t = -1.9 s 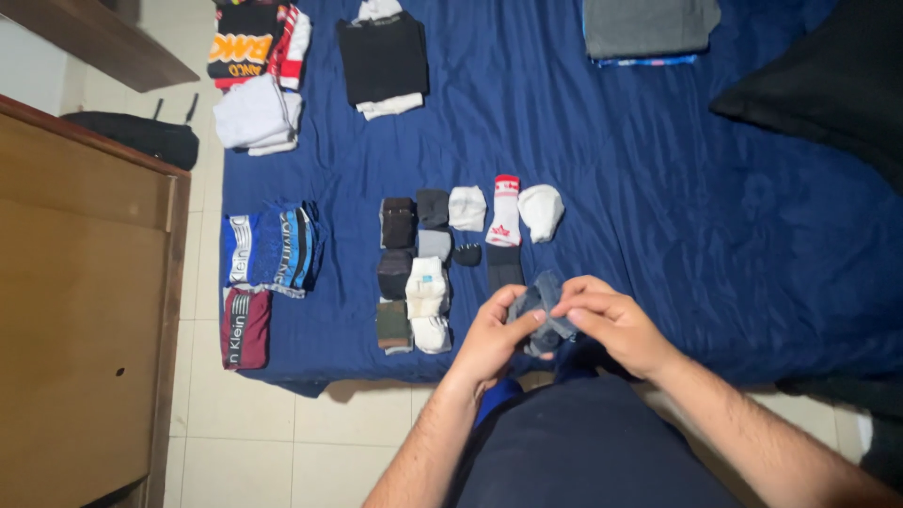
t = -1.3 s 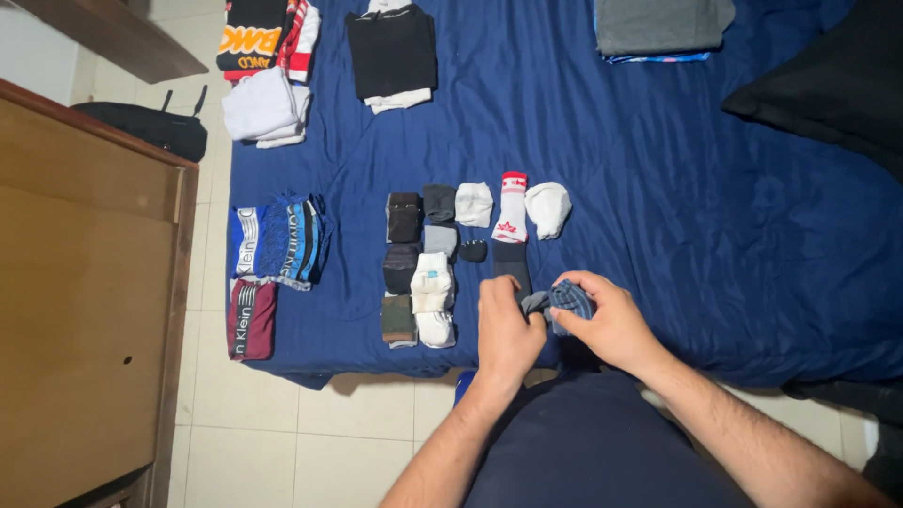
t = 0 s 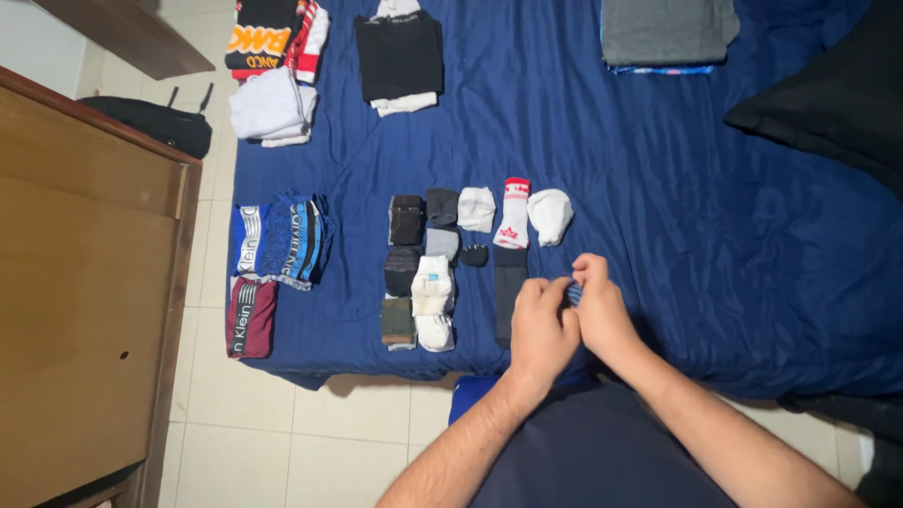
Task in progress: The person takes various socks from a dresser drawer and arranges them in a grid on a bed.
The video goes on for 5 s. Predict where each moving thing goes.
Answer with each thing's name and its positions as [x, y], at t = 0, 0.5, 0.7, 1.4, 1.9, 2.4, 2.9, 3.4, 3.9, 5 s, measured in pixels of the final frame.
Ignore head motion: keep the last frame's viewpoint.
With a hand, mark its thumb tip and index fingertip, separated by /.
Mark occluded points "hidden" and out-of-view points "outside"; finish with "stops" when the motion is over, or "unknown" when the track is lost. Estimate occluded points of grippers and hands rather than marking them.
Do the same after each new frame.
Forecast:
dark gray socks with blue stripes: [571, 294] [578, 278] [589, 271] [526, 314] [458, 325] [464, 316] [491, 301] [478, 269] hidden hidden
left hand: [565, 311]/[565, 275] [581, 326]/[594, 292] [569, 315]/[575, 292] [484, 323]/[486, 310] [422, 333]/[420, 329] [446, 329]/[432, 312] [477, 343]/[461, 335] [494, 457]/[485, 451] outside outside
right hand: [566, 295]/[573, 270] [581, 287]/[581, 261] [589, 274]/[599, 249] [536, 317]/[515, 286] [459, 328]/[438, 305] [453, 284]/[451, 301] [480, 288]/[480, 283] [470, 269]/[477, 266] [368, 365]/[364, 344] outside

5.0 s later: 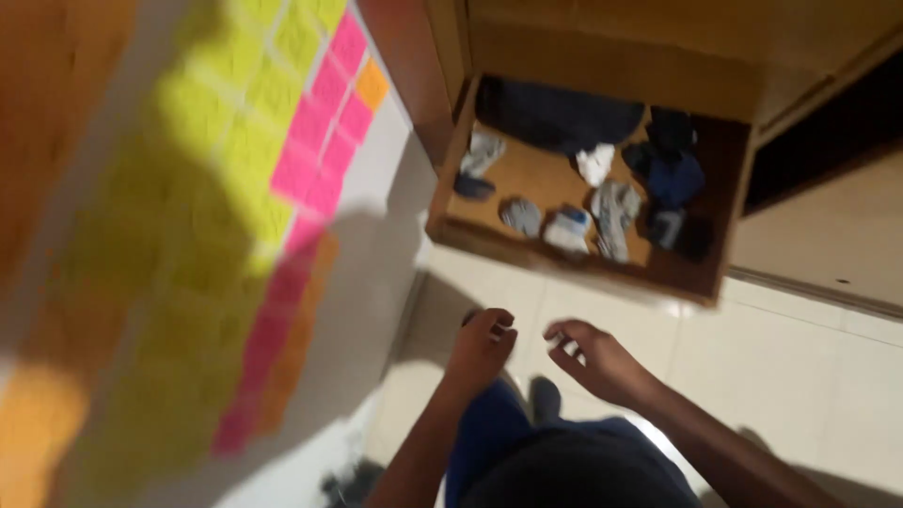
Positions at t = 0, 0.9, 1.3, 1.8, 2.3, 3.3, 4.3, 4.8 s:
gray sock bundle: [521, 216] [572, 208] outside outside outside outside hidden hidden
left hand: [517, 336]/[513, 322] [559, 233]/[565, 221] outside/[774, 494] outside outside outside outside [615, 475]/[591, 428]
right hand: [554, 352]/[550, 337] [600, 299]/[605, 288] outside outside outside outside outside [647, 450]/[632, 418]

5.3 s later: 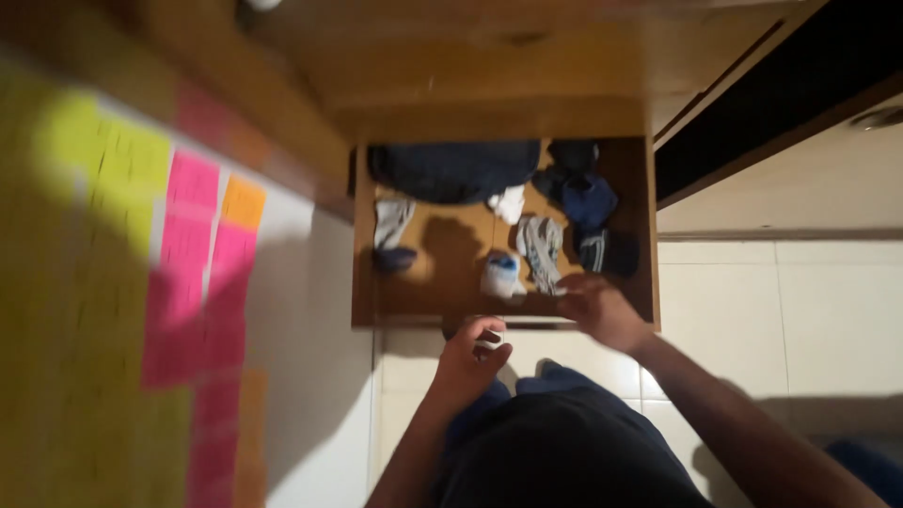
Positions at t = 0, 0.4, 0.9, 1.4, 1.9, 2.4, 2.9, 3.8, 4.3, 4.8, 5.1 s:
pale gray sock bundle: [538, 241] [538, 241] [538, 241] [538, 241] [529, 249] [629, 254] outside outside outside outside outside
navy blue socks: [588, 200] [585, 194] [525, 270] [485, 282] [432, 318] [521, 250] [585, 223] stops
left hand: [506, 348]/[502, 327] [493, 306]/[490, 289] [514, 261]/[505, 255] [481, 283]/[470, 257] [434, 314]/[423, 289] [528, 263]/[537, 238] outside outside outside outside outside
right hand: [561, 307]/[558, 289] [593, 214]/[614, 178] [545, 283]/[537, 270] [568, 274]/[573, 257] [533, 245]/[545, 235] [636, 260]/[631, 252] outside outside outside outside outside

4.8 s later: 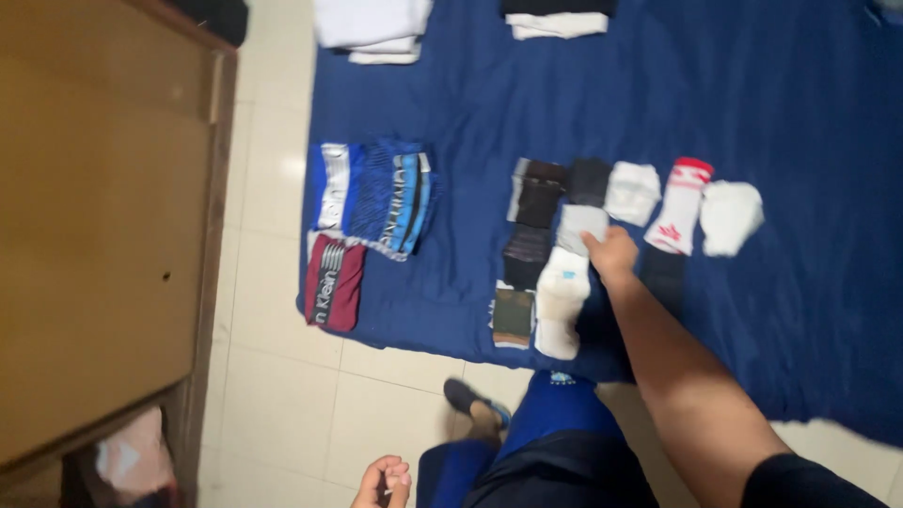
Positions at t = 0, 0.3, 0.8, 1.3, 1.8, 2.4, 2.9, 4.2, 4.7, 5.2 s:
pale gray sock bundle: [581, 227] [561, 231] hidden hidden hidden hidden hidden hidden hidden hidden
left hand: [405, 472]/[395, 458] [410, 503]/[401, 489] outside outside outside outside outside outside outside outside
right hand: [583, 235]/[608, 232] [554, 237]/[574, 215] outside outside outside outside outside outside outside outside

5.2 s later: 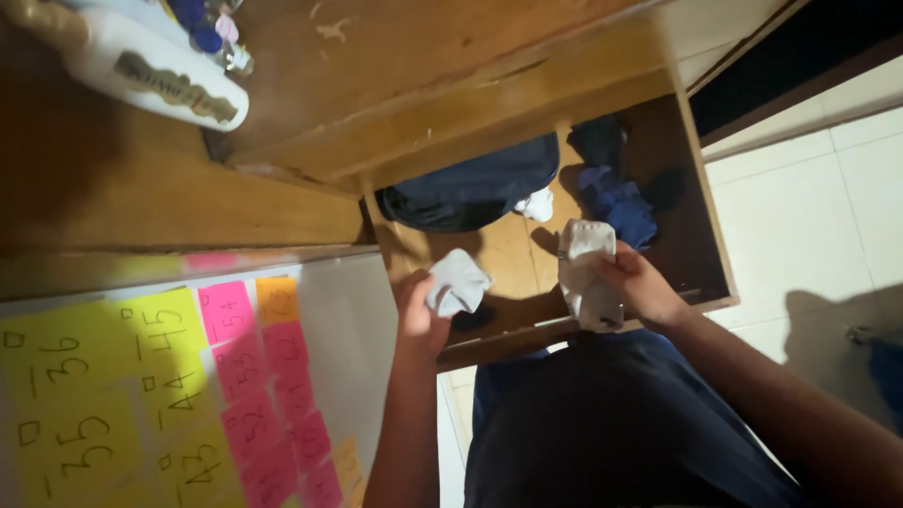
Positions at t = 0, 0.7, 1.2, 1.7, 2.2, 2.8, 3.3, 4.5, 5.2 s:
navy blue socks: [617, 206] [617, 206] [604, 196] [617, 258] [512, 305] [453, 357] [453, 370] [527, 242] [527, 242]
off-white sock with blue trim: [590, 274] [543, 248] [543, 248] [543, 248] [543, 248] [543, 248] [543, 248] [543, 248] hidden
light gray ankle sock: [456, 282] [543, 298] [496, 338] [500, 312] hidden hidden hidden hidden hidden
white ankle socks: [535, 205] [535, 205] [535, 205] [535, 205] [535, 205] [535, 205] [535, 205] [644, 310] outside
dark blue-gray striped sock: hidden hidden hidden [632, 207] [634, 201] [614, 241] [625, 222] stops
left hand: [431, 279]/[438, 273] [536, 328]/[519, 286] [484, 331]/[490, 332] [493, 307]/[499, 302] [497, 298]/[512, 290] [453, 359]/[433, 344] [450, 372]/[428, 357] [650, 285]/[643, 267] outside
right hand: [597, 261]/[582, 255] [547, 291]/[535, 281] [606, 225]/[633, 190] [618, 257]/[608, 246] [541, 337]/[530, 315] [616, 225]/[618, 191] [540, 218]/[546, 180] [717, 324]/[699, 301] outside

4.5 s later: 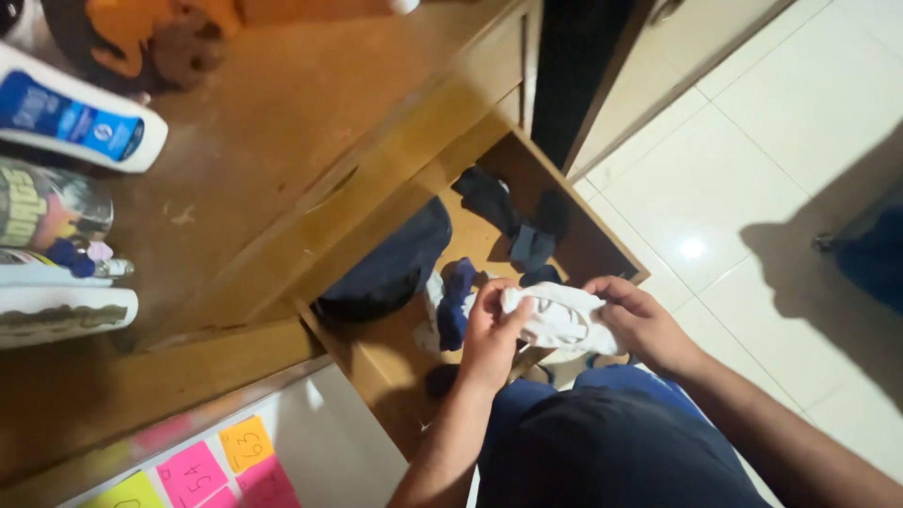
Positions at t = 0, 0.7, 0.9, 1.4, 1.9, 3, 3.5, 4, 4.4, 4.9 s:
white ankle socks: [560, 317] [868, 273] outside outside outside outside outside outside outside outside
left hand: [528, 303]/[518, 289] outside outside outside outside outside outside outside outside outside
right hand: [601, 310]/[581, 296] outside outside outside outside outside outside outside outside outside

